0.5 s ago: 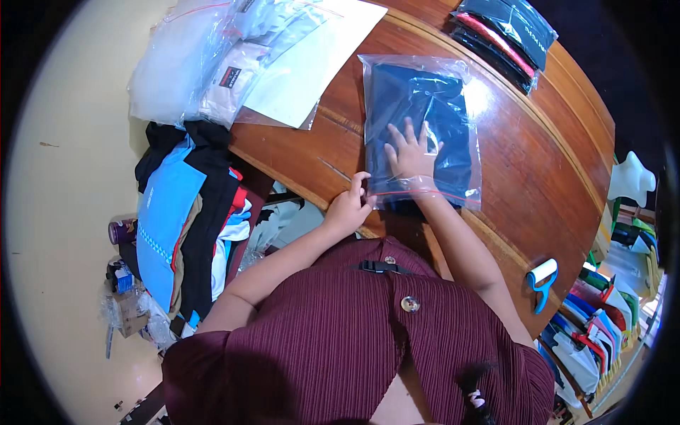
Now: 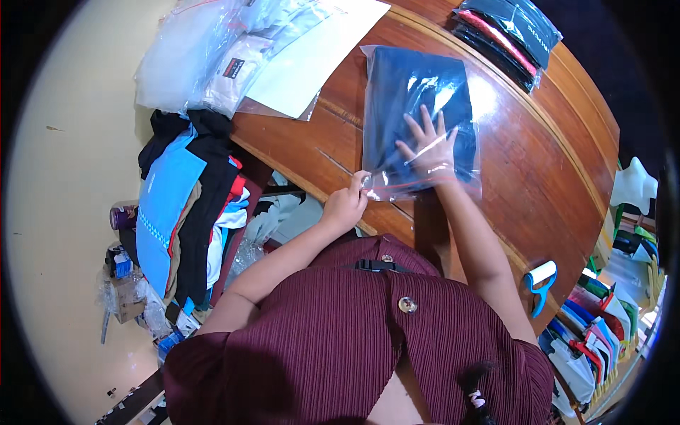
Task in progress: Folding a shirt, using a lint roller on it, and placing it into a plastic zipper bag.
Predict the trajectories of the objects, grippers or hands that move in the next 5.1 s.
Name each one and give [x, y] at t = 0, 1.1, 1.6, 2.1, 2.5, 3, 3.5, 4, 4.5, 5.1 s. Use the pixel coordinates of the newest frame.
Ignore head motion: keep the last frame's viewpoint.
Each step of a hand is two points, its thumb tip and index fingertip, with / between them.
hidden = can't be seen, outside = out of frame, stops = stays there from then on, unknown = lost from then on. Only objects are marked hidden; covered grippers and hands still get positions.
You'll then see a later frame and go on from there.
clear plastic zipper bag: [421, 122] [422, 126] [420, 123] [415, 176] [422, 168] [418, 165] [418, 164] [421, 169] [428, 188] [397, 160]
folded navy shirt: [419, 119] [422, 121] [420, 120] [415, 182] [424, 172] [418, 168] [418, 167] [419, 173] [422, 191] [389, 167]
left hand: [363, 192]/[361, 173] [361, 200]/[365, 189] [362, 158]/[388, 141] [360, 159]/[365, 157] [402, 162]/[394, 130] [418, 174]/[423, 146] [407, 161]/[411, 134] [387, 115]/[376, 112] [465, 190]/[476, 153] [485, 208]/[480, 196]
right hand: [400, 145]/[408, 117] [443, 226]/[442, 204] [478, 166]/[467, 151] [473, 195]/[466, 191] [468, 167]/[484, 149] [419, 173]/[432, 147] [426, 171]/[438, 145] [498, 150]/[492, 151] [506, 206]/[504, 209] [499, 212]/[500, 209]

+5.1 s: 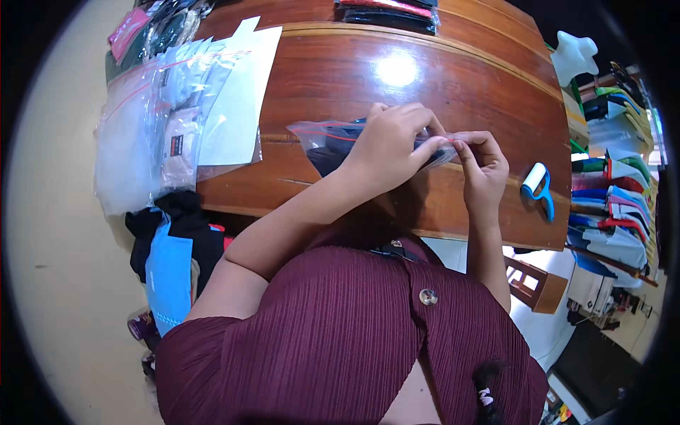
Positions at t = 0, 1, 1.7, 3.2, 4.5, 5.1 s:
clear plastic zipper bag: [345, 149] [417, 160] [406, 150] [390, 143] [362, 149] [374, 157]
folded navy shirt: [340, 156] [418, 168] [404, 157] [390, 147] [364, 146] [376, 156]
left hand: [441, 144]/[431, 138] [403, 145]/[395, 143] [351, 144]/[346, 144] [334, 125]/[321, 110] [339, 152]/[336, 128] [333, 150]/[337, 128]
right hand: [456, 142]/[456, 139] [481, 143]/[481, 145] [477, 109]/[476, 113] [426, 93]/[435, 90] [411, 131]/[430, 112] [433, 155]/[434, 148]

